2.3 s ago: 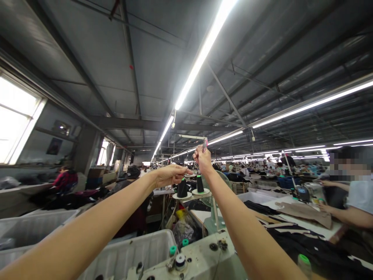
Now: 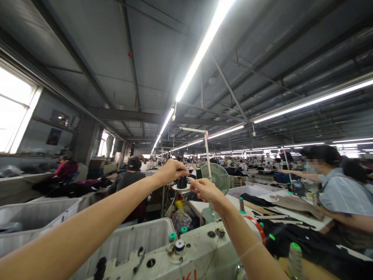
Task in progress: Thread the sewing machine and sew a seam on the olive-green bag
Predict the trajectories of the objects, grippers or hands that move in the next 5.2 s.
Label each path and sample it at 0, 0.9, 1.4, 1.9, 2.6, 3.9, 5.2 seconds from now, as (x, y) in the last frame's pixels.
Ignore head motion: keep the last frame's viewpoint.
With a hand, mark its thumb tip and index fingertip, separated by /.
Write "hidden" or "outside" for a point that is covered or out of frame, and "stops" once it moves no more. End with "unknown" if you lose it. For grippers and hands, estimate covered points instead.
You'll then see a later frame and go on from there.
pink-handled thread snips: hidden (194, 176) hidden hidden (205, 165) hidden (188, 164)
strand of black sewing thread: (189, 177) (187, 175) (185, 172) (184, 169) (194, 167) (186, 163) (182, 162)
left hand: (192, 172)/(187, 175) (192, 170)/(189, 175) (190, 167)/(189, 172) (190, 164)/(189, 170) (195, 168)/(191, 174) (186, 163)/(183, 167) (184, 161)/(181, 167)
right hand: (187, 176)/(192, 192) (181, 180)/(186, 178) (183, 177)/(179, 178) (181, 176)/(176, 175) (194, 164)/(193, 166) (186, 165)/(184, 166) (183, 162)/(181, 162)

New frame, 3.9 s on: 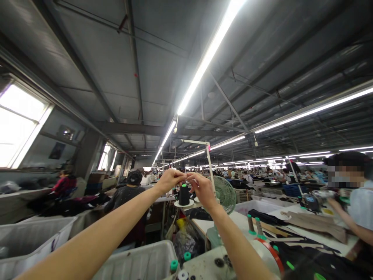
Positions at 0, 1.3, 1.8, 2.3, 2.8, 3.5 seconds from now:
pink-handled thread snips: hidden (190, 179) (189, 178) (197, 176) (198, 186) (197, 196)
strand of black sewing thread: (188, 177) (184, 176) (183, 178) (186, 178) (185, 186) (185, 188)
left hand: (188, 176)/(185, 181) (186, 175)/(183, 181) (186, 178)/(181, 184) (186, 176)/(184, 182) (184, 182)/(180, 186) (187, 184)/(182, 187)
right hand: (188, 179)/(186, 181) (185, 176)/(183, 176) (185, 179)/(184, 185) (187, 173)/(188, 176) (192, 182)/(192, 187) (187, 191)/(187, 201)

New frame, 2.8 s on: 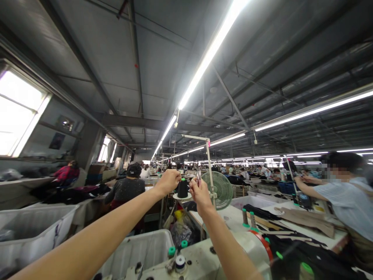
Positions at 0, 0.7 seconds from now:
pink-handled thread snips: (198, 180) (196, 189)
right hand: (191, 177)/(191, 181) (187, 185)/(186, 194)

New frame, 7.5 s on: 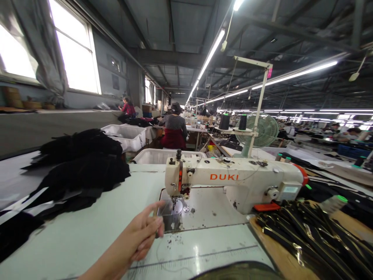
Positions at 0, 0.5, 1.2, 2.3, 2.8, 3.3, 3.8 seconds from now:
pink-handled thread snips: hidden (180, 260) (168, 260) (213, 277) (199, 263) (189, 252) (185, 232)
strand of black sewing thread: (163, 219) (164, 229) (166, 244) (181, 246) (170, 229) (168, 223) (166, 233)

